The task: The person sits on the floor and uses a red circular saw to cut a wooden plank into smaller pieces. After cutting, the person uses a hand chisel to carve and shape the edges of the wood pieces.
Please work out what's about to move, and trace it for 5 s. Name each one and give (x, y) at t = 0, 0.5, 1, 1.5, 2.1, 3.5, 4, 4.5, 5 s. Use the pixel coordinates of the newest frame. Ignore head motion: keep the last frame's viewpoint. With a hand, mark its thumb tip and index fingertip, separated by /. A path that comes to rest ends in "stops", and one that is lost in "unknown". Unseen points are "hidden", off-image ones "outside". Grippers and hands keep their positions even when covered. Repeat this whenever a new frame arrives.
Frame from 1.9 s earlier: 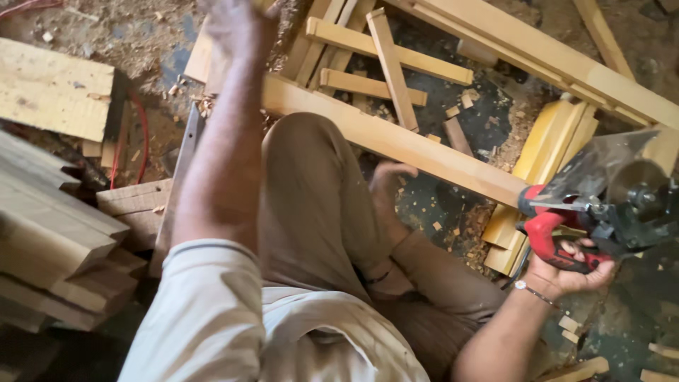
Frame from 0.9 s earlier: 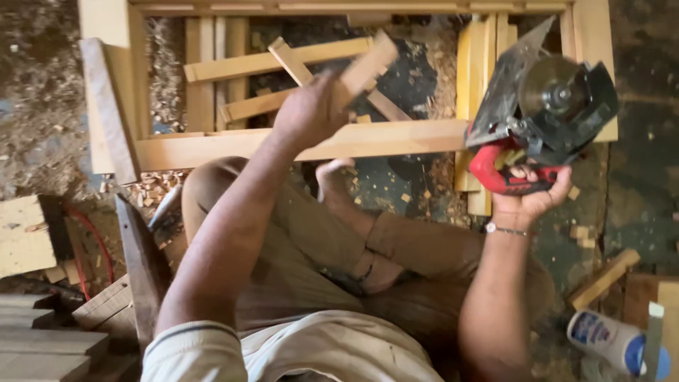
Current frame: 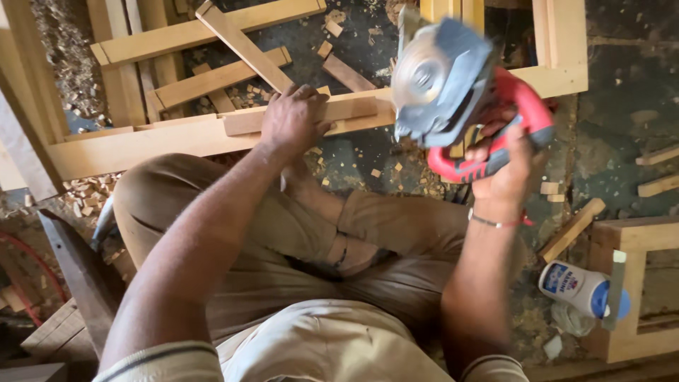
red circular saw: (467, 101) (436, 146) (432, 150) (430, 145) (429, 137) (422, 114) (456, 62) (512, 69) (509, 68)
short wooden slat: (300, 115) (301, 115) (297, 117) (298, 115) (299, 116) (298, 119) (296, 125) (310, 112) (316, 123)
left hand: (331, 128)/(326, 101) (334, 130)/(328, 102) (336, 132)/(330, 103) (335, 131)/(330, 103) (335, 132)/(331, 103) (337, 134)/(332, 106) (313, 149)/(302, 108) (290, 132)/(277, 94) (304, 148)/(290, 119)
right hand: (517, 133)/(509, 119) (454, 178)/(465, 160) (454, 182)/(462, 166) (454, 177)/(464, 162) (451, 167)/(459, 151) (451, 139)/(456, 125) (513, 83)/(497, 75) (545, 119)/(528, 109) (543, 117)/(521, 109)

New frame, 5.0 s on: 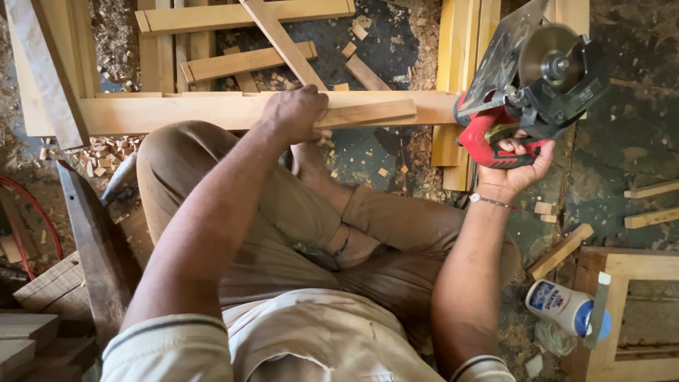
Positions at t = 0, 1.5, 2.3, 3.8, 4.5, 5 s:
red circular saw: (528, 91) (531, 93) (520, 101) (427, 139) (427, 132) (425, 145)
short wooden slat: (339, 117) (317, 106) (349, 106) (336, 108) stops
left hand: (325, 140)/(316, 110) (301, 108)/(308, 85) (317, 120)/(324, 93) (333, 114)/(343, 106) (335, 112)/(341, 110) (327, 113)/(340, 107)
right hand: (555, 142)/(535, 132) (556, 140)/(537, 130) (564, 149)/(544, 135) (439, 174)/(446, 168) (441, 166)/(447, 156) (440, 177)/(449, 164)

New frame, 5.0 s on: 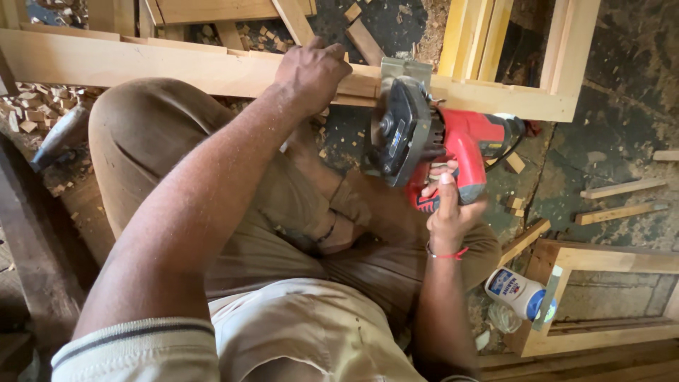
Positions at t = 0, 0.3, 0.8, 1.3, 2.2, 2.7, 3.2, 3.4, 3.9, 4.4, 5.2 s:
red circular saw: (435, 136) (441, 131) (439, 138) (442, 134) (445, 143) (446, 143) (443, 138) (444, 134) (448, 126) (474, 159) (451, 117)
short wooden slat: (337, 82) (339, 80) (340, 82) (342, 81) (344, 81) (345, 80) (343, 81) (344, 82) (343, 78) (359, 85) (338, 77)
left hand: (326, 84)/(340, 79) (333, 80)/(344, 81) (332, 82)/(346, 79) (331, 82)/(346, 79) (328, 85)/(344, 81) (335, 82)/(346, 79) (334, 79)/(348, 76) (332, 82)/(347, 78) (333, 80)/(346, 77) (331, 90)/(347, 73) (322, 93)/(338, 62)
right hand: (448, 171)/(457, 158) (451, 164)/(457, 153) (452, 172)/(457, 161) (455, 167)/(462, 156) (457, 178)/(464, 166) (457, 181)/(465, 169) (454, 176)/(461, 165) (456, 173)/(463, 163) (458, 165)/(465, 156) (491, 200)/(501, 182) (465, 136)/(466, 121)

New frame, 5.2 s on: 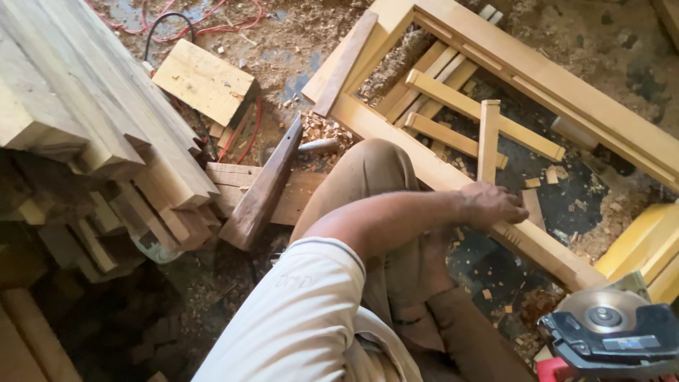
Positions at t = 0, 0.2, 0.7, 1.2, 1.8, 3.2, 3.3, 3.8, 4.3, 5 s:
red circular saw: (605, 334) (620, 362) (631, 373) (622, 356) (611, 347) (620, 341) (619, 339) (621, 331) (636, 327) outside
short wooden slat: (515, 231) (530, 234) (517, 231) (507, 221) (503, 223) (505, 223) (505, 222) (501, 223) (505, 223) (513, 224)
left hand: (494, 233)/(521, 222) (499, 232)/(511, 219) (512, 249)/(531, 232) (522, 256)/(540, 240) (522, 258)/(540, 241) (522, 257)/(541, 244) (522, 257)/(541, 243) (519, 259)/(539, 242) (521, 260)/(541, 245) (516, 250)/(539, 235)
right hand: (614, 361)/(622, 351) outside/(641, 378) outside outside outside (620, 381)/outside (620, 381)/(631, 381) (626, 373)/(637, 369) (647, 367)/(655, 364) outside

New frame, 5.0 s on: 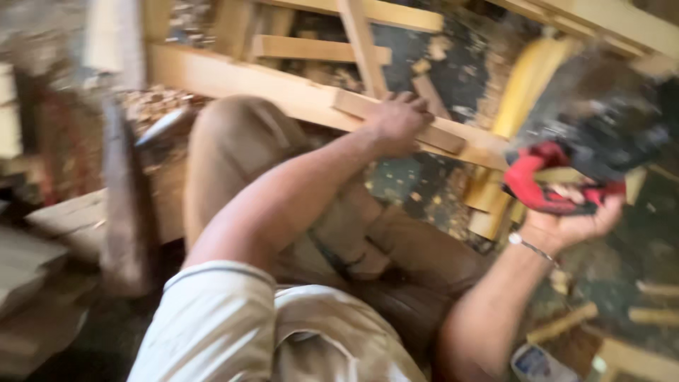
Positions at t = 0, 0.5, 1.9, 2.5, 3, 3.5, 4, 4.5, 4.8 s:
red circular saw: (584, 138) (581, 152) (589, 147) (573, 166) (593, 151) (591, 152) (597, 160) (600, 164) (575, 190)
short wooden slat: (399, 122) (417, 84) (425, 72) (391, 67) hidden hidden hidden hidden hidden
short wooden slat: (129, 32) (129, 32) (129, 32) (129, 32) (225, 16) (455, 35) (433, 125) stops
left hand: (411, 147)/(426, 122) (417, 89)/(429, 76) (420, 81)/(427, 54) outside outside (410, 55)/(402, 25) (409, 143)/(416, 118) (433, 147)/(439, 124) (429, 147)/(441, 121)
right hand: (617, 187)/(597, 175) (602, 206)/(588, 198) (600, 205)/(586, 192) (600, 201)/(583, 205) (608, 203)/(595, 193) (602, 212)/(587, 199) (620, 224)/(593, 203) (620, 219)/(605, 200) (607, 238)/(611, 220)

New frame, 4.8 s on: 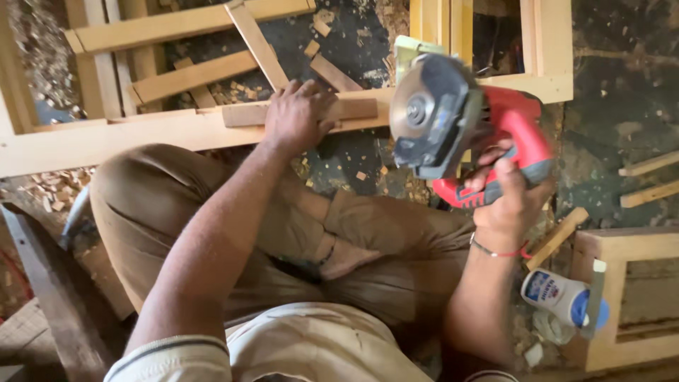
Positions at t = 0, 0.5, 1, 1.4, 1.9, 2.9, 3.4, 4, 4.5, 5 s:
red circular saw: (465, 125) (430, 150) (430, 150) (431, 145) (430, 140) (428, 128) (426, 111) (501, 67) (516, 75) (511, 70)
short wooden slat: (300, 111) (292, 113) (292, 116) (294, 117) (291, 116) (290, 119) (291, 118) (294, 118) (296, 116) (344, 86)
left hand: (333, 128)/(334, 98) (336, 129)/(332, 101) (337, 131)/(329, 100) (337, 131)/(328, 100) (336, 132)/(332, 104) (341, 133)/(331, 100) (340, 133)/(331, 102) (339, 131)/(330, 107) (329, 121)/(328, 105) (339, 91)/(339, 74)
right hand: (505, 163)/(507, 143) (448, 186)/(456, 169) (449, 183)/(457, 169) (451, 178)/(457, 163) (448, 173)/(454, 162) (450, 161)/(454, 153) (453, 138)/(454, 130) (551, 111)/(526, 95) (548, 127)/(529, 120) (544, 126)/(525, 111)

